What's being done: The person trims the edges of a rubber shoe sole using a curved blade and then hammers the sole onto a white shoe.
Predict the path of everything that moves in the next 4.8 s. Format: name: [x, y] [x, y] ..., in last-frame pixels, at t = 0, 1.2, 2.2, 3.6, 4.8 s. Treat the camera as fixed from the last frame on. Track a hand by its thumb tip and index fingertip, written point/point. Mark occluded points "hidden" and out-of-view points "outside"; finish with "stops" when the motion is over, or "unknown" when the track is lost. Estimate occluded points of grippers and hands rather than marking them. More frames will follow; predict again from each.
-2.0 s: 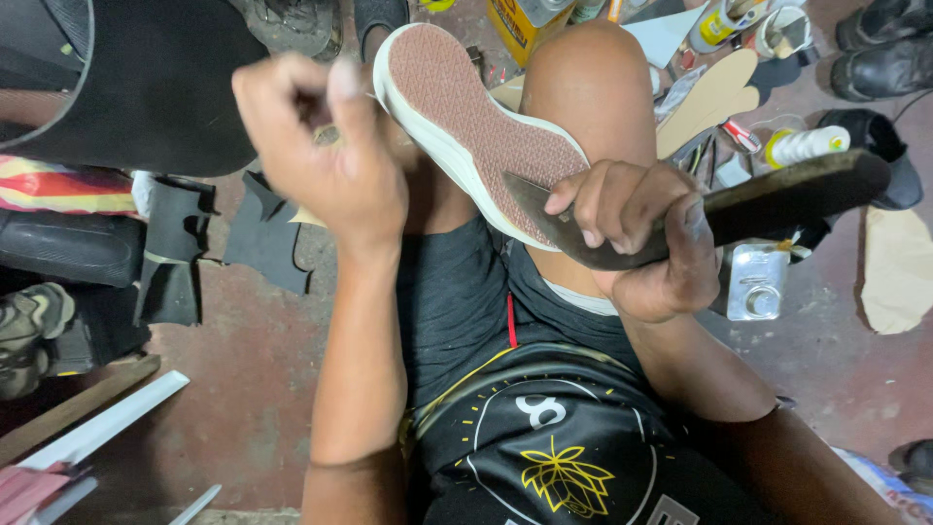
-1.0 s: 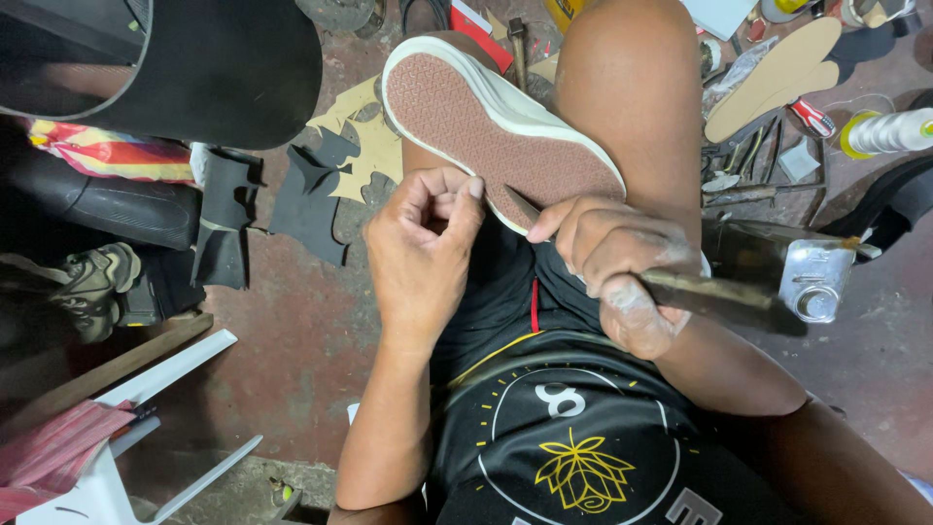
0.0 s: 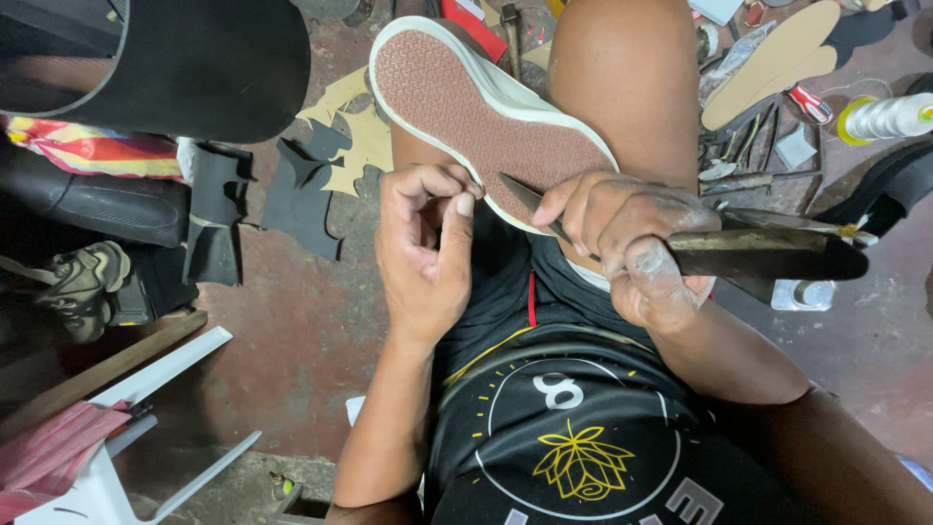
white shoe with reddish-brown rubber sole: [488, 127] [490, 125] [464, 97] [502, 93] [528, 90]
curved blade knife with long dark handle: [674, 252] [654, 276] [639, 289] [662, 272] [659, 230]
left hand: [466, 197]/[448, 187] [455, 193]/[441, 189] [444, 159]/[433, 147] [512, 160]/[486, 135] [509, 138]/[491, 154]
right hand: [640, 249]/[620, 273] [643, 257]/[594, 264] [639, 297]/[570, 270] [636, 254]/[607, 216] [638, 191]/[599, 187]

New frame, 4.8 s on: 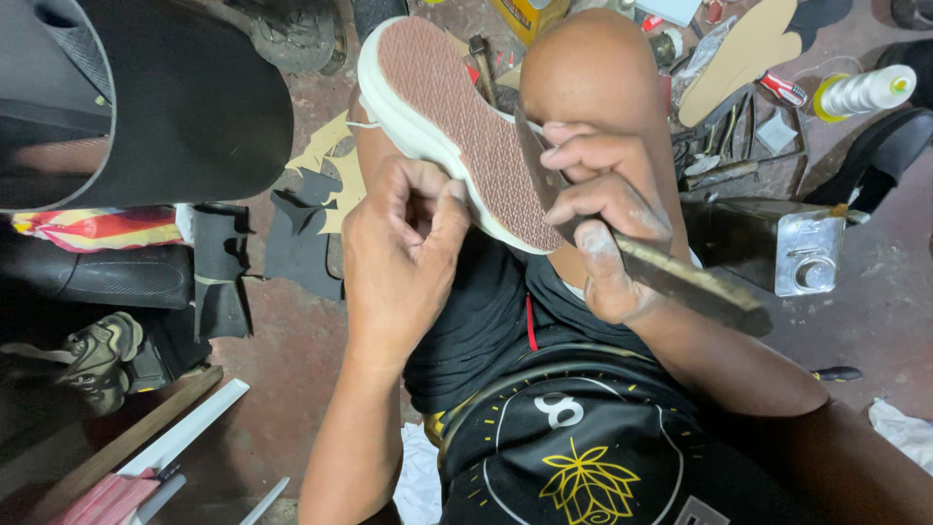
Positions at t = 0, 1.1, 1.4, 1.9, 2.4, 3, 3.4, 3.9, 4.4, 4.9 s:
white shoe with reddish-brown rubber sole: [464, 134] [451, 138] [444, 134] [436, 123] [438, 121] [441, 118] [438, 117] [448, 122] [456, 135] [461, 130]
curved blade knife with long dark handle: [620, 254] [605, 260] [633, 272] [596, 256] [578, 258] [566, 271] [591, 296] [621, 199] [604, 218] [622, 223]
left hand: [459, 179]/[445, 195] [454, 199]/[425, 193] [457, 204]/[434, 195] [460, 196]/[436, 190] [466, 196]/[442, 190] [468, 195]/[448, 190] [448, 197]/[436, 185] [450, 162]/[350, 67] [424, 141]/[380, 42] [223, 163]/[233, 97]
right hand: [590, 219]/[556, 215] [562, 220]/[549, 202] [565, 221]/[553, 198] [536, 206]/[523, 187] [524, 202]/[512, 179] [515, 218]/[501, 192] [537, 247]/[523, 219] [592, 169]/[571, 149] [565, 196]/[543, 169] [618, 196]/[571, 156]

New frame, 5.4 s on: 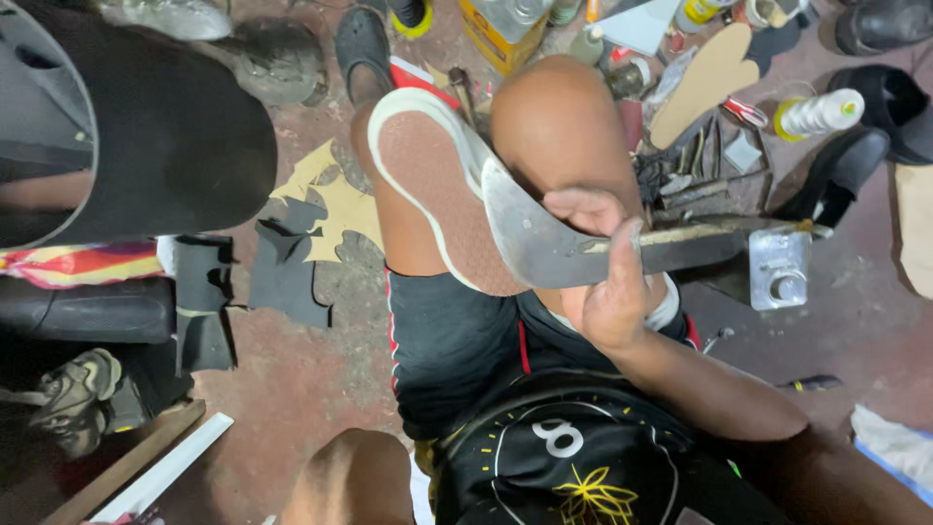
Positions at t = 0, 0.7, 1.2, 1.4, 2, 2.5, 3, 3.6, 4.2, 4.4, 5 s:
white shoe with reddish-brown rubber sole: [445, 190] [467, 206] [487, 218] [501, 220] [502, 225] [503, 223] [493, 218] [493, 221] [499, 222] stops
curved blade knife with long dark handle: [605, 257] [615, 281] [644, 285] [686, 328] [623, 340] [611, 338] [598, 336] [585, 356] [619, 320] [615, 314] [613, 327]
left hand: [311, 108]/[330, 67] [369, 113]/[422, 79] [407, 98]/[459, 102] [425, 98]/[484, 102] [458, 98]/[506, 118] [458, 95]/[505, 115] [436, 97]/[485, 114] [428, 97]/[480, 113] [426, 106]/[476, 115] [431, 108]/[475, 113] [438, 109]/[474, 111]
right hand: [642, 230]/[560, 209] [571, 260]/[570, 205] [601, 253]/[566, 230] [672, 316]/[615, 300] [578, 346]/[584, 343] [569, 342]/[578, 341] [560, 345]/[571, 340] [542, 346]/[559, 352] [578, 321]/[583, 321] [590, 308]/[582, 322] [581, 314]/[578, 327]

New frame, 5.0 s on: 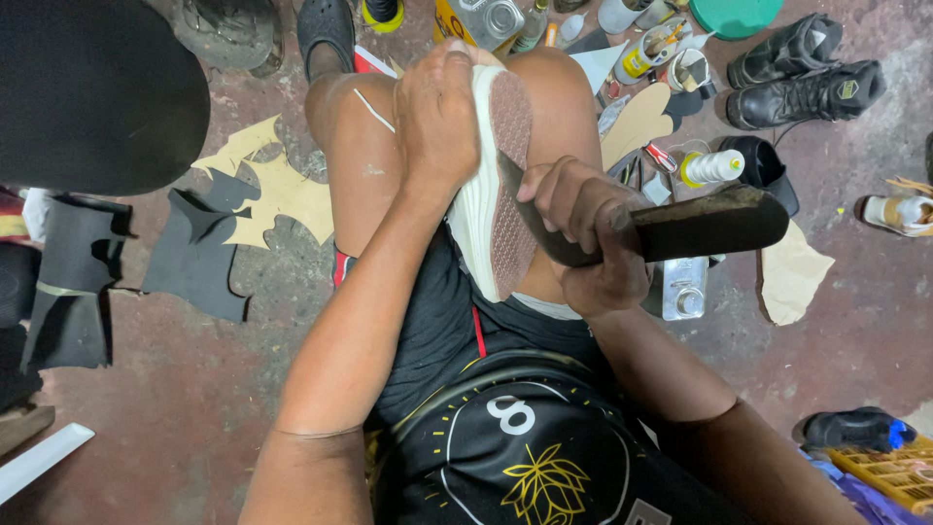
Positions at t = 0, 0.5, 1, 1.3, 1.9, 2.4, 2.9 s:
curved blade knife with long dark handle: [630, 235] [632, 226] [636, 233] [635, 236] [639, 246] [646, 231] [648, 242]
left hand: [457, 55]/[481, 70] [453, 49]/[484, 70] [454, 51]/[491, 71] [472, 68]/[485, 71] [455, 56]/[490, 73] [461, 56]/[488, 76] [475, 69]/[488, 70]
right hand: [613, 213]/[588, 248] [614, 207]/[597, 246] [620, 212]/[598, 253] [621, 223]/[596, 252] [620, 230]/[597, 259] [630, 207]/[603, 252] [637, 220]/[608, 260]

